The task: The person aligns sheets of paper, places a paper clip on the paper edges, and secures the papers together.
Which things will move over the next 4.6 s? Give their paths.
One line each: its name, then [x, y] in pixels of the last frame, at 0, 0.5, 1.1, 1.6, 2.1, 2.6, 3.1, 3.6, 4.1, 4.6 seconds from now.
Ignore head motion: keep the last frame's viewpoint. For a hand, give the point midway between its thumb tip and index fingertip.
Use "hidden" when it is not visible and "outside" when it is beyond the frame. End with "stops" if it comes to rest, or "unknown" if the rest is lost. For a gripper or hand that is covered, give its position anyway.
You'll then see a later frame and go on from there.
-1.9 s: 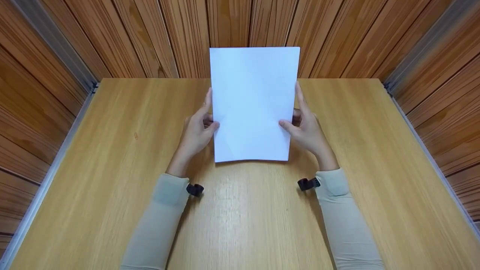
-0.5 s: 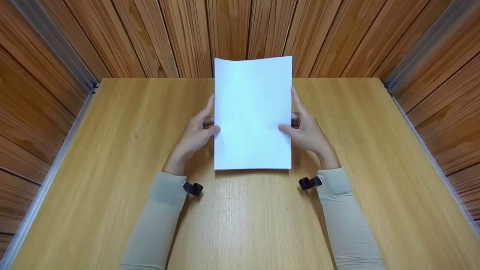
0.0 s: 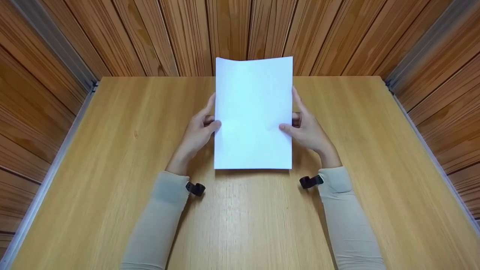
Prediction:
left hand: [221, 107] [221, 107] [221, 107] [223, 108] [223, 108] [223, 107] [224, 107] [224, 108] [222, 107] [212, 101]
right hand: [289, 107] [293, 104] [293, 101] [296, 101] [297, 99] stops

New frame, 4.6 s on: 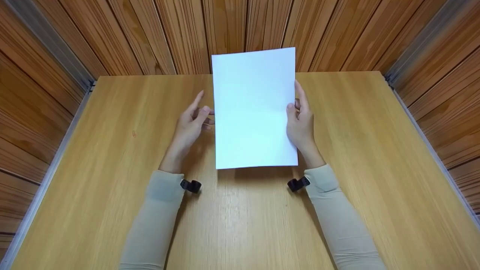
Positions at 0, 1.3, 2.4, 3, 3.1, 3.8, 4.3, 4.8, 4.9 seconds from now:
left hand: [209, 99] [142, 117] [138, 130] [138, 132] [139, 133] [139, 135] [149, 129] [161, 107] unknown

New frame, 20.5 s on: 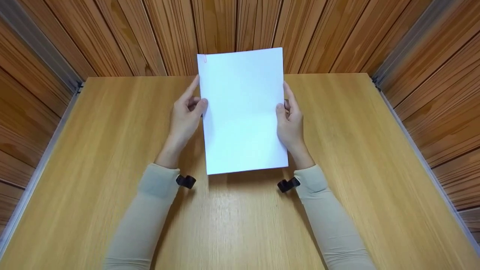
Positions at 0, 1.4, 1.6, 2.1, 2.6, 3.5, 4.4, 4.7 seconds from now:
stack of white paper sheets: [244, 113] [242, 112] [240, 113] [238, 117] [238, 119] [237, 133] [235, 137] [236, 138]
small pink paper clip: [205, 59] [208, 59] [208, 59] [207, 63] [208, 68] [212, 89] [210, 98] [210, 100]
left hand: [206, 88] [208, 99] [208, 100] [207, 101] [208, 103] [210, 115] [209, 121] [210, 123]
right hand: [285, 94] [283, 96] [281, 97] [277, 100] [277, 103] [271, 114] [266, 117] [267, 119]

